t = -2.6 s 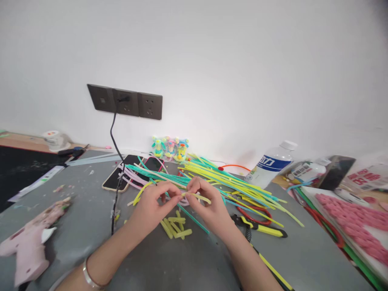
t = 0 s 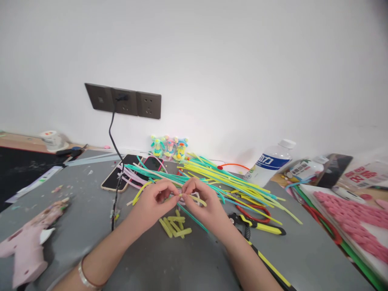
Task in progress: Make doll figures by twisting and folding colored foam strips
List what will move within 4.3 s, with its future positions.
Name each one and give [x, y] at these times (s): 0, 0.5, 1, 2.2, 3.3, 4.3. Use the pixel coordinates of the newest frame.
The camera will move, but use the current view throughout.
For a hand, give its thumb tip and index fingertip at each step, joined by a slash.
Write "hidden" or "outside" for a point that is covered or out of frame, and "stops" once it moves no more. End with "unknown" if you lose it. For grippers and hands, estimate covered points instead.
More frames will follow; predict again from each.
yellow fuzzy strip: [193, 198] [188, 199] [183, 189] [178, 188] [183, 190] [186, 193]
left hand: [180, 195]/[178, 201] [183, 198]/[174, 201] [177, 188]/[167, 197] [178, 198]/[168, 203] [173, 196]/[169, 205] [184, 194]/[179, 211]
right hand: [183, 194]/[189, 200] [182, 196]/[183, 204] [173, 200]/[174, 203] [180, 191]/[181, 200] [183, 188]/[187, 193] [181, 193]/[186, 195]

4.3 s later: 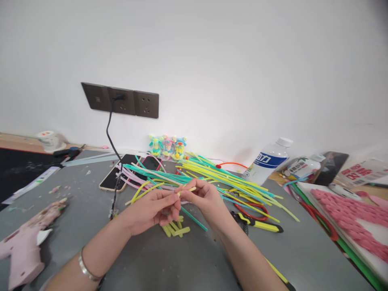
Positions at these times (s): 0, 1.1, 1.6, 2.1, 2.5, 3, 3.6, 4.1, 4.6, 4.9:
yellow fuzzy strip: [184, 192] [178, 205] [177, 195] [175, 190] [176, 189] [179, 193] [180, 194] [179, 192] [181, 196] [177, 188]
left hand: [182, 193]/[177, 210] [183, 196]/[186, 216] [184, 194]/[185, 204] [179, 192]/[181, 202] [178, 194]/[181, 202] [176, 196]/[182, 199] [177, 194]/[181, 198] [179, 195]/[179, 209] [180, 199]/[177, 218] [177, 194]/[176, 211]
right hand: [179, 192]/[184, 194] [182, 191]/[181, 193] [182, 186]/[183, 189] [187, 184]/[188, 186] [178, 191]/[176, 189] [180, 187]/[187, 186] [181, 188]/[181, 187] [182, 187]/[181, 190] [181, 189]/[180, 190] [185, 186]/[182, 187]

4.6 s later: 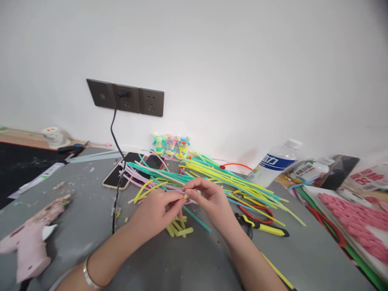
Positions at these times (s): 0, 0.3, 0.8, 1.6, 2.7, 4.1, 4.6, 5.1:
yellow fuzzy strip: [185, 196] [181, 188] [182, 189] [182, 193] [183, 192] [183, 189] [185, 190] [186, 193]
left hand: [184, 200]/[180, 218] [181, 194]/[179, 211] [181, 195]/[180, 211] [182, 194]/[181, 209] [183, 195]/[180, 215] [182, 191]/[182, 197] [183, 189]/[181, 201] [184, 191]/[182, 203]
right hand: [185, 189]/[185, 190] [189, 186]/[186, 187] [185, 190]/[183, 188] [185, 191]/[181, 191] [183, 191]/[181, 190] [180, 191]/[185, 198] [186, 189]/[192, 197] [191, 189]/[185, 185]

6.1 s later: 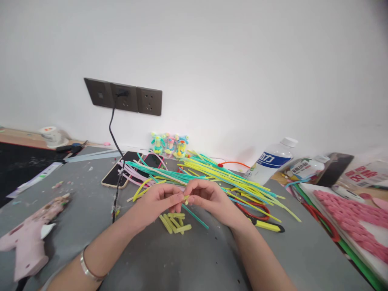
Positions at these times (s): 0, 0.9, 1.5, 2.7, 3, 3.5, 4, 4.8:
yellow fuzzy strip: [187, 199] [183, 190] [180, 191] [178, 212] [174, 193] [183, 193] [174, 207] [177, 205]
left hand: [186, 193]/[179, 209] [184, 191]/[188, 194] [182, 192]/[176, 188] [174, 213]/[178, 214] [177, 195]/[177, 197] [175, 213]/[179, 210] [171, 212]/[182, 200] [172, 208]/[178, 204]
right hand: [187, 199]/[186, 198] [185, 185]/[187, 191] [183, 189]/[183, 195] [229, 161]/[225, 167] [218, 164]/[218, 171] [186, 188]/[192, 194] [181, 206]/[181, 209] [181, 209]/[183, 209]

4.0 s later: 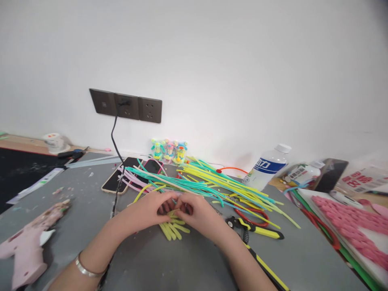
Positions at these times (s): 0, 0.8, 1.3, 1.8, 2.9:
yellow fuzzy strip: [173, 213] [176, 211] [174, 212] [174, 212] [188, 193]
left hand: [170, 219]/[181, 206] [171, 214]/[177, 210] [170, 203]/[173, 204] stops
right hand: [180, 212]/[180, 215] [180, 215]/[182, 215] [185, 230]/[187, 228] [183, 222]/[185, 228] [195, 199]/[194, 200]

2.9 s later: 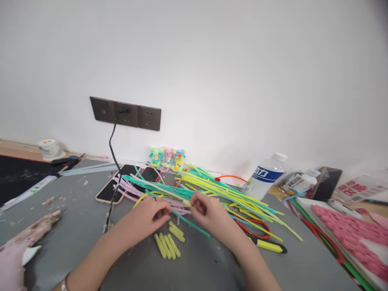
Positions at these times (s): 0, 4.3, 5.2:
yellow fuzzy strip: [187, 203] [179, 229] [174, 204]
pink hot glue gun: [11, 257] [203, 189] [195, 187]
left hand: [168, 215]/[171, 217] [172, 225]/[176, 228] [176, 205]/[175, 205]
right hand: [194, 209]/[193, 210] [201, 197]/[185, 195] [180, 200]/[182, 192]

